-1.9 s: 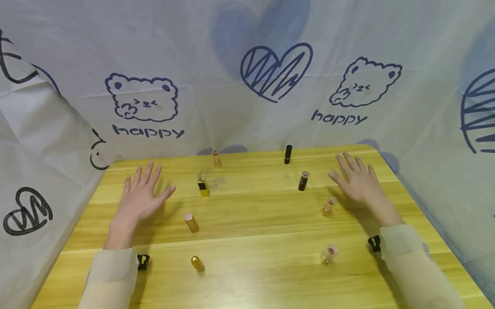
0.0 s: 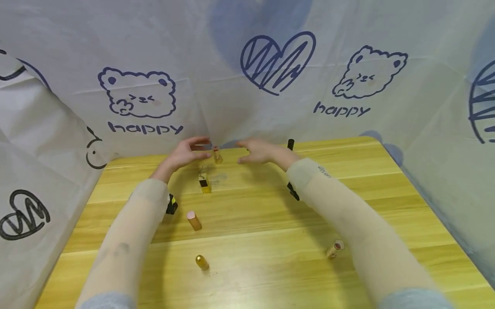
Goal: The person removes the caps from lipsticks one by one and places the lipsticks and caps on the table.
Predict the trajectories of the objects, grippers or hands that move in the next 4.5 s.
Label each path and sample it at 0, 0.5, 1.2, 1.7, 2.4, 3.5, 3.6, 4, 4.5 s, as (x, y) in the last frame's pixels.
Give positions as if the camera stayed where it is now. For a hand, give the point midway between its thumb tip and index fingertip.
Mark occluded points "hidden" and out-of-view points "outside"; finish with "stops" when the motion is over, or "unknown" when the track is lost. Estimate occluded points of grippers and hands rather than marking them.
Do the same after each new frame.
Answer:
clear lipstick cap: (217, 151) (217, 152) (217, 152) (216, 154) (217, 155) (217, 154) (216, 154) (214, 155) (200, 148)
right hand: (235, 152) (223, 158) (224, 155) (222, 158) (220, 162) (220, 162) (220, 161) (219, 162) (221, 166)

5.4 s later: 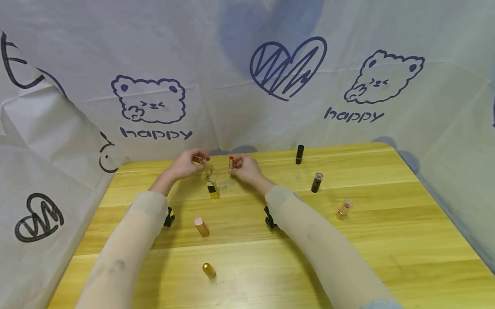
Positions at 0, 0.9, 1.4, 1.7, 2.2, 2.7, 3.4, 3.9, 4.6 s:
left hand: (208, 162) (206, 169) (204, 166) (204, 160) (195, 153) (202, 165) (210, 179) stops
right hand: (230, 167) (230, 167) (231, 166) (234, 160) (240, 147) (237, 157) (227, 172) (223, 174) (216, 180)

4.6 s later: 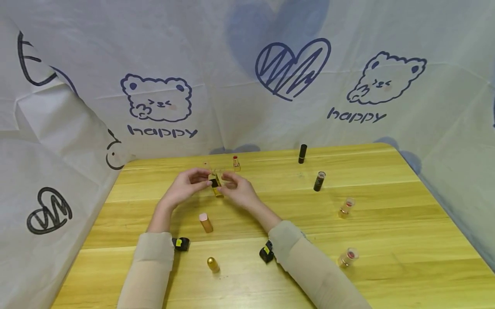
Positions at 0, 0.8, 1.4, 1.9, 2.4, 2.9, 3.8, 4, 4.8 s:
square gold lipstick: (218, 191) (220, 187) (220, 187) (221, 187) (221, 187) (221, 187) (221, 187) (221, 187) (226, 180)
square black and gold cap: (215, 181) (214, 178) (212, 180) (212, 180) (212, 180) (211, 180) (212, 181) (212, 181) (194, 172)
left hand: (211, 177) (210, 174) (213, 177) (213, 179) (212, 178) (212, 178) (212, 178) (212, 178) (195, 170)

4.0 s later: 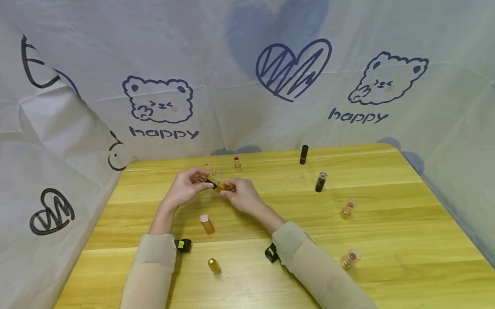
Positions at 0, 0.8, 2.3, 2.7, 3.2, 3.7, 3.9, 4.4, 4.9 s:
square gold lipstick: (222, 188) (227, 181) (237, 188) stops
square black and gold cap: (213, 182) (195, 173) (200, 192) stops
left hand: (213, 179) (196, 171) (203, 189) (202, 183) (184, 171) (186, 187) (193, 193) (208, 207) (209, 217)
right hand: (221, 186) (228, 182) (237, 187) (236, 181) (233, 175) (228, 184) (227, 191) (223, 201) (219, 206)

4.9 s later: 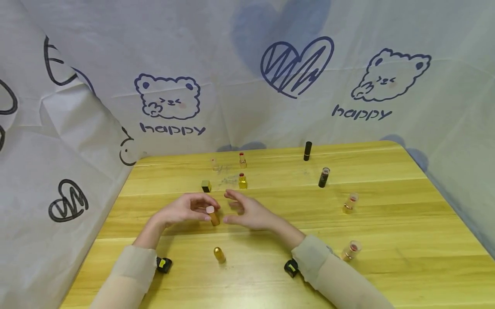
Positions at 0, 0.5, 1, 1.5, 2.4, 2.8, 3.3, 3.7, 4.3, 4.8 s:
pink lipstick tube: (215, 222) (215, 222) (218, 220) (222, 216) (222, 209) (223, 204) (227, 198) (233, 203) (240, 208) (241, 210)
pink lipstick cap: (212, 213) (211, 213) (212, 209) (214, 204) (212, 196) (204, 187) (201, 192) (201, 199) (201, 210) (202, 211)
left hand: (215, 210) (214, 209) (214, 206) (215, 200) (214, 192) (205, 184) (203, 190) (205, 199) (205, 209) (206, 210)
right hand: (224, 199) (220, 203) (217, 205) (215, 210) (220, 212) (222, 208) (226, 200) (231, 205) (237, 211) (238, 212)

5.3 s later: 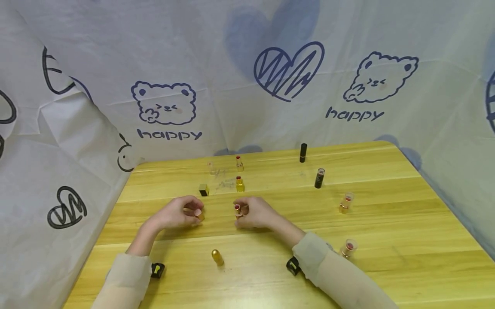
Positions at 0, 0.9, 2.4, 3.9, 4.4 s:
bullet-shaped gold lipstick: (217, 257) (217, 257) (217, 257) (225, 229) (225, 227)
left hand: (203, 212) (202, 208) (219, 249) (221, 224) (222, 222)
right hand: (233, 210) (235, 202) (234, 231) (227, 225) (228, 227)

